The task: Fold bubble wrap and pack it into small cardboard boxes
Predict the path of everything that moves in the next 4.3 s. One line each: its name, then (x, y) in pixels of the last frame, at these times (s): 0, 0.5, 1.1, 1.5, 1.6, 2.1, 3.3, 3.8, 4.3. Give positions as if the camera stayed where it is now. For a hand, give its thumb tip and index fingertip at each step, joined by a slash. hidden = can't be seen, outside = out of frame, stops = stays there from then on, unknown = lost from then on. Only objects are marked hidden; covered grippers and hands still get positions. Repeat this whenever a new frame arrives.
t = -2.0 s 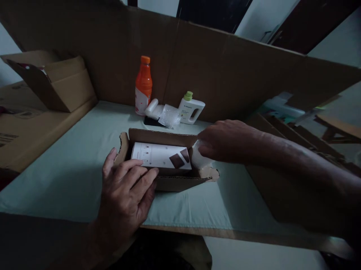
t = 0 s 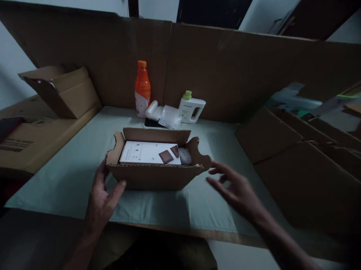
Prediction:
small cardboard box with white package: (155, 160) (175, 157) (165, 153) (70, 129) (23, 123) (26, 117) hidden (63, 118) (63, 118)
small cardboard box with red packets: (305, 182) (305, 182) (305, 182) (305, 182) (305, 182) (305, 182) (305, 182) (305, 182) (339, 230)
folded bubble wrap wad: (185, 156) (202, 149) (175, 138) hidden hidden hidden hidden hidden hidden
left hand: (123, 179)/(111, 158) (152, 180)/(142, 159) (133, 185)/(117, 147) (58, 159)/(7, 141) (27, 152)/outside (31, 136)/outside (140, 168)/(138, 157) (140, 167)/(138, 157) (137, 166)/(135, 156)
right hand: (207, 174)/(206, 165) (197, 170)/(196, 165) (176, 162)/(178, 158) (90, 123)/(95, 113) (60, 124)/(65, 106) (98, 150)/(93, 145) (123, 217)/(115, 206) (291, 167)/(302, 164) (297, 207)/(303, 218)

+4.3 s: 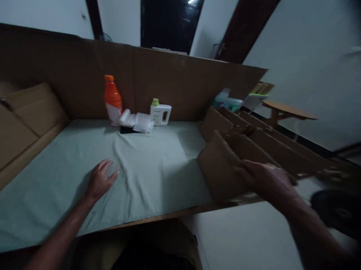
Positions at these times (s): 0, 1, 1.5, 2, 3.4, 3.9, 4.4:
small cardboard box with red packets: (234, 167) (172, 162) (147, 145) (147, 145) (145, 141) stops
bubble wrap sheet: (144, 123) (144, 123) (144, 123) (161, 114) (182, 149) (183, 152) (175, 177)
right hand: (231, 168)/(236, 175) (188, 183)/(191, 188) (163, 127)/(162, 130) (165, 111)/(166, 111) (169, 159)/(167, 154) (184, 161)/(180, 163) (175, 190)/(172, 185)

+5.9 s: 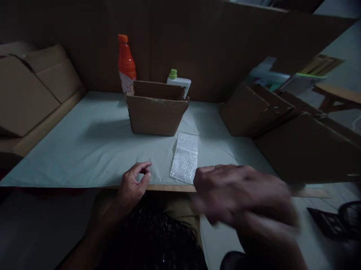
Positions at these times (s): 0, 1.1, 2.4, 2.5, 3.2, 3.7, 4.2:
bubble wrap sheet: (185, 157) (155, 158) (151, 157) (150, 157) (142, 162) (151, 160) (165, 146)
left hand: (148, 171)/(151, 165) (146, 175)/(149, 160) (147, 170)/(152, 164) (146, 167)/(151, 161) (142, 165)/(136, 153) (148, 163)/(144, 150) (140, 113)/(137, 91)
right hand: (212, 198)/(185, 185) (163, 172)/(158, 162) (159, 169)/(153, 164) (159, 167)/(155, 160) (155, 169)/(150, 168) (164, 170)/(162, 153) (173, 148)/(173, 152)

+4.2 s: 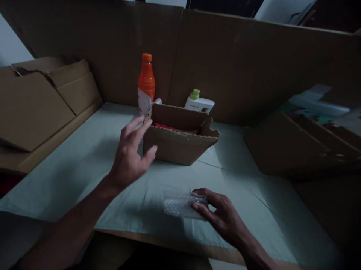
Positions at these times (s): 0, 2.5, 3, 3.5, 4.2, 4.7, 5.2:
small cardboard box with red packets: (178, 135) (101, 100) (98, 97) (95, 99) stops
left hand: (154, 150)/(154, 126) (104, 123)/(98, 117) (103, 125)/(99, 120) (103, 128)/(99, 124) (125, 155)/(120, 145) (128, 164)/(123, 156) (126, 168)/(125, 161)

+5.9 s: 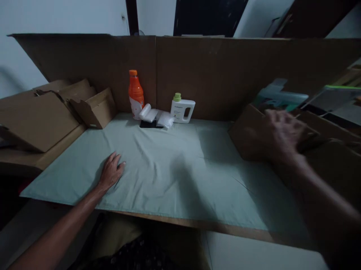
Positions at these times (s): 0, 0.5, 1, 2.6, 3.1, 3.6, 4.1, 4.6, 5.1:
small cardboard box with shiny snack bags: (254, 133) (236, 138) hidden (179, 136) (167, 133) (167, 133) (167, 133) (167, 133) (164, 129)
long bubble wrap sheet: (165, 119) (165, 119) (165, 119) (121, 156) (154, 171) (154, 169) (157, 176) (155, 177) (153, 176)
right hand: (239, 127)/(251, 119) (232, 135)/(242, 141) (210, 180)/(214, 152) (181, 154)/(185, 153) (157, 180)/(161, 166) (154, 168)/(156, 173) (178, 167)/(180, 171) (184, 170)/(190, 160) (175, 155)/(179, 150)

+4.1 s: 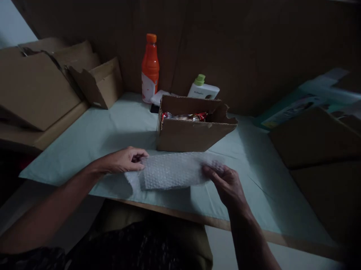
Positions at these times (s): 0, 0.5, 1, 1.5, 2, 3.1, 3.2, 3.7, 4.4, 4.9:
small cardboard box with shiny snack bags: (193, 124) (193, 124) (189, 119) (183, 118) (179, 113) stops
long bubble wrap sheet: (172, 171) (170, 172) (168, 171) (168, 171) (166, 172) (162, 186) (163, 185) (164, 172) (163, 169) (159, 171)
left hand: (144, 169)/(148, 164) (141, 155)/(146, 143) (163, 134)/(164, 121) (157, 134)/(155, 124) (146, 164)/(143, 158) (152, 216)/(162, 211) (153, 212)/(161, 210) (156, 192)/(158, 176) (156, 190)/(161, 179) (153, 184)/(157, 177)
right hand: (201, 166)/(201, 169) (204, 167)/(209, 157) (196, 151)/(198, 145) (193, 141)/(196, 134) (188, 170)/(188, 163) (175, 210)/(171, 200) (181, 212)/(177, 200) (169, 204)/(161, 195) (167, 195)/(161, 190) (165, 193)/(160, 184)

